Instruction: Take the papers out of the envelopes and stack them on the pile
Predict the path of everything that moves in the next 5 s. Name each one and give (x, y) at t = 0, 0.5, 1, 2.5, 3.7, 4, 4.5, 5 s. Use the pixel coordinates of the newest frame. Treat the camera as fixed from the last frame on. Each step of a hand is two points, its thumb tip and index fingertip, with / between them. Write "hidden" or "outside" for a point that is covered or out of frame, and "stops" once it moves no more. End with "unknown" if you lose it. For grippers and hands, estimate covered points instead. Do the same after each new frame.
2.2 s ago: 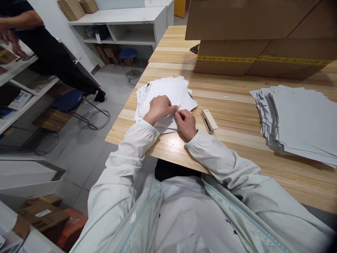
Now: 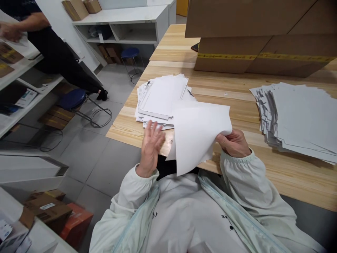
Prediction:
white paper sheet with printed reverse: (199, 132) (210, 131) (299, 143) (231, 157) (231, 147) (232, 151) (231, 162) (200, 145)
blank white paper sheet: (172, 150) (177, 141) (188, 137) hidden hidden hidden hidden hidden
left hand: (158, 134)/(156, 120) (180, 137)/(185, 136) (173, 134)/(176, 131) (212, 158)/(203, 139) (215, 144)/(220, 136) (215, 144)/(219, 137) (215, 144)/(222, 137) (186, 155)/(189, 146)
right hand: (212, 137)/(210, 134) (233, 126)/(227, 124) (266, 126)/(237, 120) (244, 149)/(246, 134) (244, 134)/(252, 118) (251, 104)/(243, 98) (191, 103)/(190, 95) (240, 151)/(226, 141)

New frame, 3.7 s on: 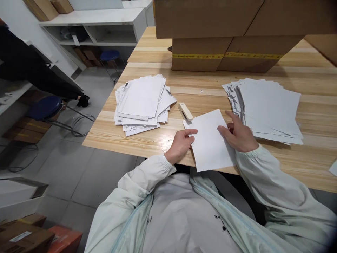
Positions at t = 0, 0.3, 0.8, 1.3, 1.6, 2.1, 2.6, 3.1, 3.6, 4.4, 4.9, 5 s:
white paper sheet with printed reverse: (210, 141) (210, 145) (210, 155) (177, 143) (240, 116) (268, 109) stops
white paper sheet with oval stamp: (142, 96) (142, 96) (142, 96) (142, 96) (142, 96) (142, 96) (142, 92) (142, 91) (143, 93) (144, 120) (158, 129) (157, 136)
paper sheet with printed table: hidden hidden hidden hidden hidden hidden hidden hidden hidden hidden (175, 153) (173, 118)
left hand: (195, 140)/(198, 132) (194, 140)/(198, 132) (194, 140)/(201, 132) (165, 155)/(167, 145) (176, 147)/(181, 137) (153, 119)/(149, 113) (142, 105)/(142, 108) (140, 109)/(144, 105) (149, 114)/(149, 113) (156, 141)/(160, 141) (173, 160)/(176, 159) (169, 165)/(173, 162)
right hand: (219, 128)/(224, 112) (216, 100)/(211, 94) (170, 103)/(168, 95) (212, 144)/(202, 136) (255, 122)/(257, 130) (254, 120)/(301, 99) (161, 118)/(160, 121) (154, 117)/(153, 114) (153, 112)/(153, 114) (163, 118)/(164, 113) (166, 126)/(170, 136) (169, 133)/(170, 135)

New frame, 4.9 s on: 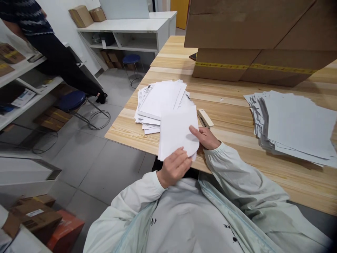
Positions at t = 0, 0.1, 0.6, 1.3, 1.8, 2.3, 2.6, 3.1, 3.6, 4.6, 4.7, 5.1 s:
white paper sheet with oval stamp: (179, 130) (178, 137) (202, 158) (305, 141) (306, 143) (242, 127) (208, 143) (195, 143) (221, 135) (235, 171) (235, 167) (238, 152)
paper sheet with printed table: (194, 156) (196, 121) (200, 132) (190, 142) (190, 144) (190, 143) (177, 144) hidden hidden hidden hidden hidden
left hand: (191, 162)/(195, 162) (188, 166)/(193, 164) (180, 141)/(186, 135) (173, 134)/(178, 129) (173, 134)/(178, 130) (174, 135)/(178, 132) (174, 135)/(178, 132) (178, 136)/(184, 134) (195, 137)/(193, 130) (213, 162)/(217, 157) (215, 161)/(217, 154) (213, 150)/(219, 143)
right hand: (188, 128)/(188, 139) (189, 135)/(188, 138) (211, 148)/(207, 148) (274, 127)/(263, 129) (268, 128)/(251, 125) (240, 128)/(235, 127) (221, 132)/(218, 134) (207, 138)/(212, 130) (217, 140)/(220, 135) (245, 152)/(247, 132) (245, 147)/(246, 131) unknown

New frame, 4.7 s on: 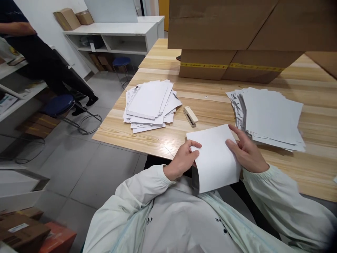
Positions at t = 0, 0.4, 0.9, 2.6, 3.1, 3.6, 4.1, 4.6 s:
white paper sheet with oval stamp: (215, 157) (217, 144) (217, 141) (171, 143) (211, 127) (254, 109) stops
left hand: (199, 153)/(201, 147) (198, 144)/(204, 137) (198, 142)/(203, 134) (156, 156)/(161, 157) (149, 115)/(152, 111) (149, 110)/(149, 109) (150, 115)/(152, 109) (153, 122)/(152, 108)

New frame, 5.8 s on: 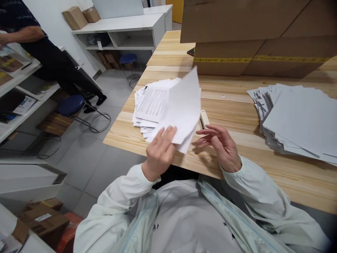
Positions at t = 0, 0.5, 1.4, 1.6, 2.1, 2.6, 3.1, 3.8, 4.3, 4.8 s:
white paper form with blank back: (182, 107) (195, 146) (271, 163) (289, 167) (213, 151) (193, 154) (200, 148) (218, 167) (232, 166) (235, 162)
paper sheet with printed table: (184, 144) (173, 135) (185, 145) (184, 145) (181, 146) hidden hidden hidden hidden hidden
left hand: (172, 141)/(179, 142) (189, 172)/(197, 176) (163, 134)/(172, 129) (164, 134)/(173, 129) (167, 134)/(175, 131) (169, 139)/(181, 136) (181, 145)/(188, 139) (198, 165)/(179, 140) (213, 159)/(215, 153) (211, 153)/(215, 145)
right hand: (211, 138)/(205, 126) (203, 141)/(195, 145) unknown

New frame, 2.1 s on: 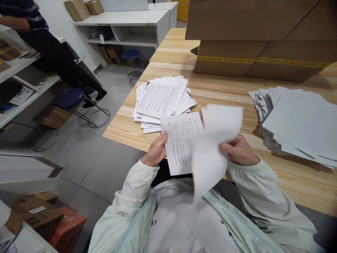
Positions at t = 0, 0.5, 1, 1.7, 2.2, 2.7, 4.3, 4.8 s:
white paper form with blank back: (213, 148) (193, 148) (200, 140) (216, 161) (229, 162) (232, 160) (306, 116) (305, 121)
left hand: (168, 130)/(176, 128) (170, 134)/(181, 132) (182, 139)/(189, 134) (198, 161)/(180, 136) (212, 157)/(215, 151) (211, 151)/(214, 144) (243, 136)/(247, 129) unknown
right hand: (221, 144)/(214, 141) (197, 145)/(198, 145) (203, 141)/(201, 139) (227, 159)/(224, 149) (241, 148)/(238, 140) (259, 130)/(254, 121) outside/(333, 128) unknown

